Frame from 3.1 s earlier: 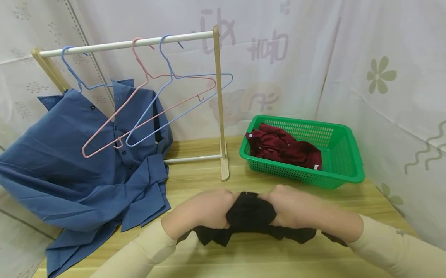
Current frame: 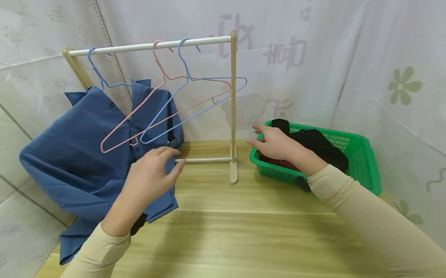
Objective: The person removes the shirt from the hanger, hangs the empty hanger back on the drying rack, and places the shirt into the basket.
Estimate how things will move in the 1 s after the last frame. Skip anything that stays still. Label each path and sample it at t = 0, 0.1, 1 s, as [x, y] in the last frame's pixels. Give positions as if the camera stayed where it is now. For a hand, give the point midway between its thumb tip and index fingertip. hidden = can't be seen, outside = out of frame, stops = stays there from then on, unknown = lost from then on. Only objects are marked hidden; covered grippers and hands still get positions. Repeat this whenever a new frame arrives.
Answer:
left hand: [190, 158] [172, 148] [63, 113]
right hand: [257, 131] [254, 127] [241, 114]

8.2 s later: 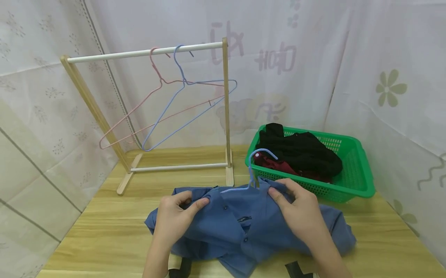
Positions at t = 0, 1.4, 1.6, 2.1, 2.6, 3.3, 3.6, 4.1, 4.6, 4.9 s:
blue button-up shirt: [244, 225] [241, 222] [239, 222] [240, 221] stops
blue wire hanger: [251, 188] [254, 190] [251, 189] [250, 187] [266, 184] stops
left hand: [203, 207] [215, 203] [212, 201] [212, 200] [201, 202] [175, 190] [170, 190] [172, 190] [182, 191] [193, 192]
right hand: [279, 187] [283, 183] [279, 186] [270, 186] [287, 183] [293, 183] [293, 183] [289, 183] [288, 182] [285, 183]

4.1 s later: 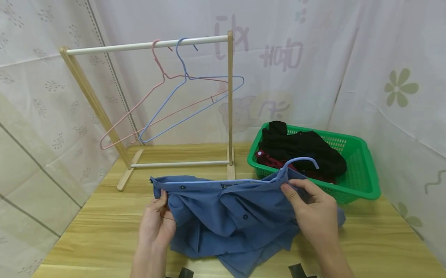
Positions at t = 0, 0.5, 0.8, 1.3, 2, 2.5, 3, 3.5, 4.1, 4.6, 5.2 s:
blue wire hanger: [275, 181] [271, 180] [272, 183] [263, 190] [261, 190] [260, 191] stops
left hand: [172, 188] [183, 189] [194, 191] [208, 197] [202, 201] [202, 201] stops
right hand: [293, 184] [291, 183] [289, 184] [282, 188] stops

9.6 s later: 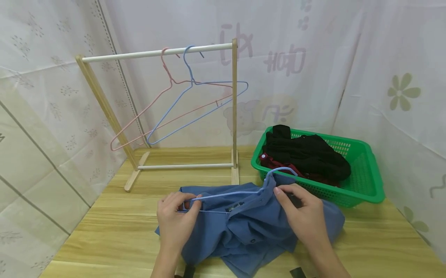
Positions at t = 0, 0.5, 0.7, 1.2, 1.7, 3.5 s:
blue wire hanger: [261, 192] [252, 190] [245, 188] [227, 188] [197, 190] hidden
left hand: [206, 200] [194, 197] [187, 195] [168, 198] [133, 201] unknown
right hand: [283, 190] [289, 188] [292, 187] [296, 190] [297, 192] unknown

